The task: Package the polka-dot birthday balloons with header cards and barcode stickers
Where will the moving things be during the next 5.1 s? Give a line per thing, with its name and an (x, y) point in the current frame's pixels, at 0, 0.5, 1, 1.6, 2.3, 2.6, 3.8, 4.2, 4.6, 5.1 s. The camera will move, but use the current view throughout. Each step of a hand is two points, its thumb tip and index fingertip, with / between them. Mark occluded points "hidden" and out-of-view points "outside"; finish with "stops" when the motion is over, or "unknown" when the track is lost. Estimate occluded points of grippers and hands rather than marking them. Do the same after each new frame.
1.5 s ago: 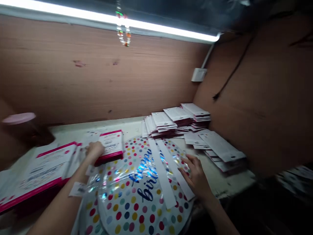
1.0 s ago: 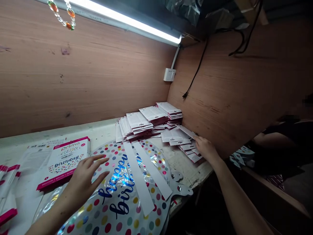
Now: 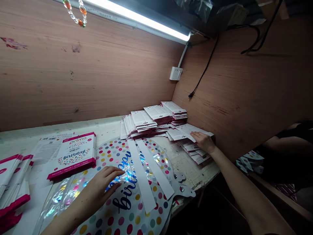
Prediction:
bundle of pink and white birthday cards: (193, 133) (167, 145) (138, 184) (137, 197) (136, 202) (139, 201) (136, 169) (133, 168) (131, 168) (135, 167)
pink and white birthday card: hidden hidden (173, 135) (173, 135) (178, 138) (144, 195) hidden hidden hidden hidden
white paper strip: (142, 175) (142, 175) (142, 175) (142, 175) (142, 175) (142, 175) (142, 175) (134, 191) (133, 195) (138, 194)
left hand: (120, 183)/(126, 174) (127, 180)/(113, 151) (121, 201)/(109, 178) (118, 204)/(117, 200) (119, 206)/(116, 203) (116, 210)/(115, 194) (132, 194)/(134, 161) (132, 195)/(133, 161) (134, 193)/(132, 162) (134, 192)/(136, 160)
right hand: (197, 139)/(189, 135) (191, 158)/(190, 155) (159, 191)/(160, 178) (187, 157)/(183, 147) (188, 146)/(184, 143) (185, 194)/(172, 179) (140, 151)/(141, 145) (126, 139)/(128, 137) (138, 164)/(133, 167) (154, 206)/(141, 202)

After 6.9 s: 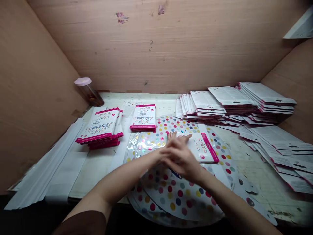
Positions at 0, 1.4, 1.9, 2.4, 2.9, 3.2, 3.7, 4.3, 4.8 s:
bundle of pink and white birthday cards: (194, 148) (190, 150) (190, 148) (185, 153) (142, 116) stops
bundle of pink and white birthday cards: hidden hidden hidden hidden hidden (293, 140) (293, 140) (281, 137) (295, 137)
white paper strip: hidden (190, 151) (190, 149) (189, 152) (143, 115) hidden hidden hidden hidden
white paper strip: (216, 170) (216, 170) (216, 170) (216, 170) (219, 165) (190, 163) (189, 161) (194, 159) (195, 159)
left hand: (191, 154)/(191, 136) (192, 156)/(190, 133) (192, 157)/(190, 137) (189, 143)/(182, 137) (142, 109)/(138, 106) (182, 153)/(185, 139) (179, 166)/(187, 151) (183, 165)/(197, 155) (185, 171)/(196, 160)
right hand: (165, 157)/(162, 152) (190, 141)/(191, 138) (192, 142)/(194, 135) (200, 165)/(208, 154) (225, 176)/(225, 168) (179, 186)/(185, 166) (290, 167)/(283, 150) (286, 147)/(271, 136) (306, 146)/(299, 147)

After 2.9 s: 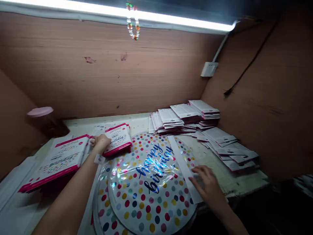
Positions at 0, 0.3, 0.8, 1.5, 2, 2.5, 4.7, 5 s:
bundle of pink and white birthday cards: hidden (223, 136) (223, 136) (219, 136) (221, 134) (194, 170) (198, 173) (197, 174)
pink and white birthday card: hidden hidden hidden hidden hidden hidden (274, 181) (279, 168)
white paper strip: (184, 168) (164, 175) (161, 172) (164, 169) (165, 167) (173, 156) stops
left hand: (115, 132)/(111, 130) (157, 166)/(159, 152) (157, 181)/(161, 163) (160, 179)/(168, 165) (161, 183)/(168, 169) (176, 173)/(168, 155) (172, 169)/(175, 170) (171, 170)/(173, 173)
right hand: (192, 177)/(191, 170) (160, 203)/(163, 179) (229, 156)/(223, 144) (224, 142)/(216, 136) (228, 139)/(226, 140) (213, 184)/(211, 175) (298, 186)/(300, 187) (293, 187)/(300, 190)

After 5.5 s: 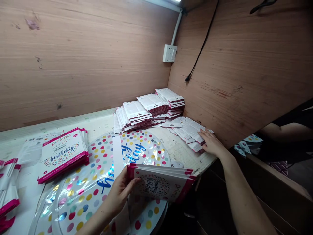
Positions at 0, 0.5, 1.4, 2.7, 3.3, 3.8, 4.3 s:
bundle of pink and white birthday cards: (160, 182) (165, 179) (118, 169) (120, 168) (121, 169) (119, 173) hidden
white paper strip: (119, 166) (119, 166) (119, 166) (84, 206) outside (96, 184) hidden
left hand: (137, 175)/(139, 168) (137, 180)/(137, 175) (111, 195)/(107, 168) (117, 194)/(118, 160) (116, 198)/(120, 160) (117, 198)/(118, 155) unknown

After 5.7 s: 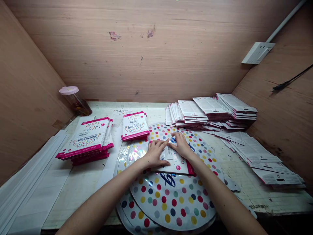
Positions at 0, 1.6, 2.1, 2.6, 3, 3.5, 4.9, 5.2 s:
bundle of pink and white birthday cards: (171, 159) (133, 122) stops
white paper strip: hidden hidden hidden hidden (102, 180) (131, 187) (148, 178) (150, 174)
left hand: (172, 166)/(170, 139) (115, 140)/(108, 127) (74, 185)/(70, 182) (108, 173)/(104, 172) (100, 171)/(98, 175) (136, 200)/(138, 184) (156, 162)/(151, 158) (158, 161)/(149, 153)

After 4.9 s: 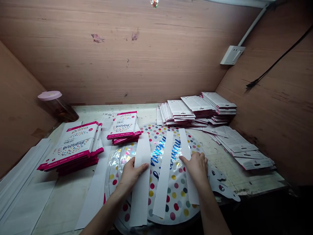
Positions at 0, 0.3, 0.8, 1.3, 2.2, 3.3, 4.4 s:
white paper strip: (140, 180) (142, 175) (139, 175) (135, 175) (137, 158) stops
white paper strip: hidden hidden (147, 173) (150, 177) (150, 175) (154, 159) (154, 159)
white paper strip: (188, 166) (186, 168) (179, 170) (179, 169) (184, 178) (181, 167) (181, 167)
white paper strip: hidden hidden (199, 168) (191, 153) stops
left hand: (148, 163)/(143, 159) (150, 161)/(141, 155) (145, 160)/(136, 151) (142, 159)/(132, 148) (153, 167)/(154, 153) (167, 186)/(173, 161) unknown
right hand: (182, 156)/(189, 155) (183, 157)/(186, 155) (196, 156)/(198, 158) (180, 160)/(184, 158) (182, 163)/(185, 159) (181, 162)/(180, 151) (248, 162)/(236, 146)

